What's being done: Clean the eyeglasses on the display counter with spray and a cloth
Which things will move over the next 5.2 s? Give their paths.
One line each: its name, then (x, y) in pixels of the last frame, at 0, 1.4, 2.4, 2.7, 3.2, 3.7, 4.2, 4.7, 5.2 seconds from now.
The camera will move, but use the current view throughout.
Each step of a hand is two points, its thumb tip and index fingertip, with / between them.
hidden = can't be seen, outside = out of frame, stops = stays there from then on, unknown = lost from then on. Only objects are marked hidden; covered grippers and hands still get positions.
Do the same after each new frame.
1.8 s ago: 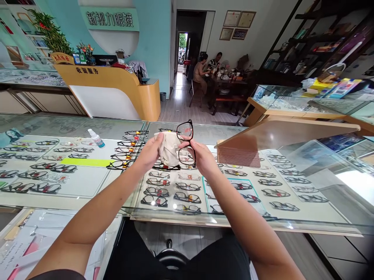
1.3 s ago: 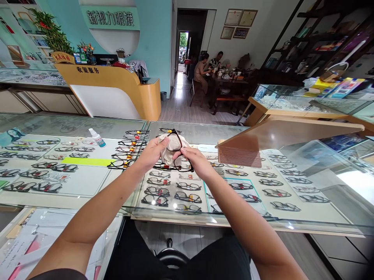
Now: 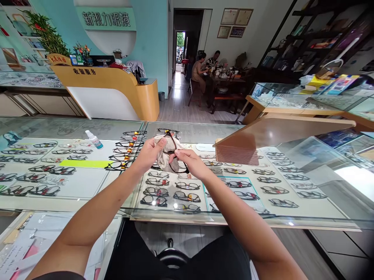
black-framed eyeglasses: (175, 152) (173, 154) (175, 153) (174, 155) (172, 157) (176, 152) (173, 155) (172, 153) (188, 139)
cream cleaning cloth: (167, 152) (164, 153) (167, 150) (166, 150) (163, 153) (168, 148) (165, 149) (164, 149) (167, 145)
left hand: (169, 138)/(169, 146) (171, 140)/(167, 145) (178, 151)/(171, 147) (179, 149)/(171, 151) (172, 141)/(169, 149) (169, 140)/(170, 143) (178, 149)/(170, 147) (162, 135)/(164, 145) (158, 130)/(163, 133)
right hand: (174, 150)/(170, 163) (171, 153)/(168, 166) (174, 153)/(171, 165) (172, 156)/(169, 167) (169, 156)/(165, 169) (176, 149)/(172, 162) (171, 153)/(168, 165) (172, 152)/(168, 164) (187, 141)/(179, 147)

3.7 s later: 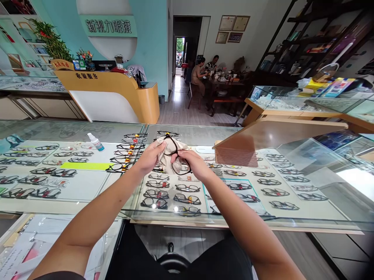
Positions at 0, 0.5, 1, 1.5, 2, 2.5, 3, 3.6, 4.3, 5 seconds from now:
black-framed eyeglasses: (176, 154) (173, 157) (172, 155) (188, 142) (177, 149) (190, 143) (189, 147) (189, 158) (174, 143) (171, 138)
cream cleaning cloth: (168, 150) (165, 151) (165, 151) (168, 147) (170, 143) (170, 143) (159, 155) (166, 157) (148, 148) (147, 145)
left hand: (169, 142)/(170, 145) (178, 150)/(170, 149) (163, 137)/(165, 147) (159, 132)/(164, 136) (172, 149)/(180, 151) (169, 146)/(176, 140) (173, 154)/(165, 150) (181, 168)/(176, 139) (170, 152)/(155, 128) (166, 146)/(150, 127)
right hand: (177, 151)/(172, 164) (172, 155)/(168, 167) (172, 154)/(168, 166) (187, 143)/(179, 149) (172, 158)/(172, 159) (186, 146)/(182, 153) (191, 145)/(186, 157) (189, 156)/(189, 170) (189, 148)/(188, 138) (180, 149)/(188, 135)

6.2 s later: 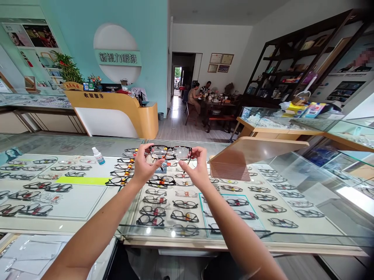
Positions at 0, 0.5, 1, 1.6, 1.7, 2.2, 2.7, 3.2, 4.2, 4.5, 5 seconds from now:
black-framed eyeglasses: (170, 152) (171, 151) (174, 109) stops
cream cleaning cloth: (150, 159) (149, 159) (138, 129) (138, 125) (137, 124) (137, 125) (134, 122) (134, 122) (133, 125) stops
left hand: (165, 159)/(153, 145) (166, 159)/(153, 143) (166, 131)/(139, 93) (164, 123)/(144, 95) (163, 122)/(143, 97) (163, 124)/(148, 102) (159, 122)/(146, 102) (160, 123)/(146, 102) (161, 124)/(146, 100) (160, 123)/(145, 99) (161, 122)/(147, 101)
right hand: (179, 161)/(192, 151) (180, 159)/(192, 147) (188, 129)/(206, 102) (189, 125)/(202, 101) (188, 124)/(201, 102) (193, 125)/(200, 101) (189, 125)/(196, 102) (188, 125)/(195, 103) (188, 123)/(194, 103) (187, 122)/(197, 98) (184, 121)/(197, 97)

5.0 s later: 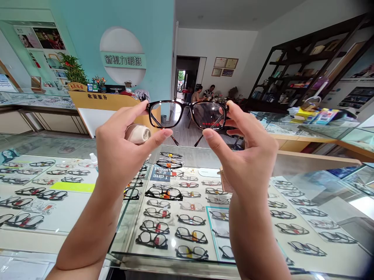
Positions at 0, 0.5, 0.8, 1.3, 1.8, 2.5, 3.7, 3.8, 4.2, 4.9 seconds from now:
black-framed eyeglasses: (188, 114) (187, 114) (187, 115) (184, 115) (184, 115) (183, 116) (180, 111) (179, 110) (184, 121) (186, 120)
cream cleaning cloth: (138, 135) (138, 134) (138, 133) (136, 131) (137, 131) (138, 133) (149, 131) (148, 130) (152, 136) (153, 133)
left hand: (173, 131)/(156, 103) (172, 131)/(155, 104) (174, 131)/(155, 104) (174, 132)/(151, 102) (172, 130)/(151, 102) (175, 132)/(152, 103) (171, 144)/(143, 95) (172, 142)/(138, 95) (181, 139)/(138, 101) (177, 143)/(146, 99)
right hand: (204, 131)/(221, 100) (204, 131)/(220, 100) (204, 131)/(217, 102) (202, 134)/(210, 106) (202, 132)/(211, 106) (201, 132)/(208, 108) (192, 131)/(217, 97) (200, 131)/(220, 98) (231, 116)/(219, 104) (235, 116)/(220, 108)

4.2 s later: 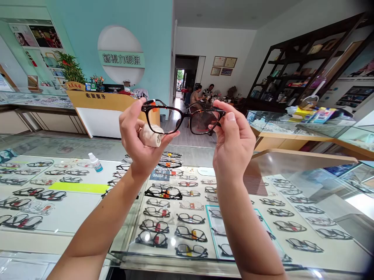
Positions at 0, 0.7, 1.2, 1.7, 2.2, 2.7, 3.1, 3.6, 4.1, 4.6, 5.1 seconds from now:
black-framed eyeglasses: (183, 120) (185, 119) (189, 121) (190, 119) (188, 124) (192, 146) (195, 128) (186, 127) (173, 173) (169, 180) (168, 181)
cream cleaning cloth: (151, 135) (152, 133) (155, 134) (157, 134) (153, 133) (156, 140) (155, 133) (161, 138) (170, 163) (171, 172) (171, 171)
left hand: (180, 138)/(137, 100) (177, 142)/(144, 98) (183, 143)/(152, 99) (182, 142)/(154, 99) (179, 150)/(156, 97) (182, 161)/(171, 113) (181, 131)/(167, 115) (184, 129)/(176, 131) (169, 170)/(167, 171) (166, 180)/(166, 177) (165, 183)/(167, 178)
right hand: (230, 114)/(218, 102) (234, 115)/(219, 107) (236, 114)/(222, 106) (229, 113)/(219, 113) (216, 120)/(210, 118) (192, 142)/(194, 150) (194, 131)/(191, 133) (183, 138)/(178, 138) (195, 131)/(224, 155) (186, 139)/(217, 157) (178, 140)/(212, 157)

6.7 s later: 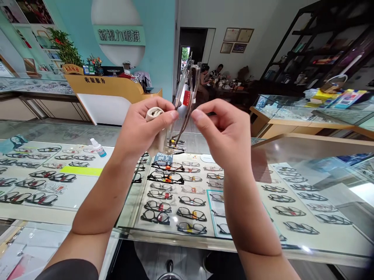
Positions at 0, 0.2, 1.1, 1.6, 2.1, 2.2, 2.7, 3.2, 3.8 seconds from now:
cream cleaning cloth: (155, 118) (158, 121) (159, 119) (138, 116) (160, 121) (158, 119) (144, 111) (156, 117) (162, 131)
clear gray-framed eyeglasses: (183, 103) (184, 103) (184, 101) (168, 107) (186, 104) (185, 103) (162, 87) (180, 99) (184, 104)
left hand: (181, 113)/(172, 117) (184, 114)/(174, 115) (186, 113)/(175, 117) (168, 121)/(154, 123) (191, 116)/(177, 122) (189, 115)/(176, 120) (166, 92)/(161, 101) (186, 107)/(173, 114) (196, 134)/(188, 115)
right hand: (189, 109)/(199, 125) (184, 117)/(191, 124) (208, 104)/(206, 114) (223, 97)/(218, 103) (193, 112)/(203, 80) (196, 114)/(204, 79) (200, 126)/(190, 106) (167, 132)/(165, 111) (171, 133)/(168, 111)

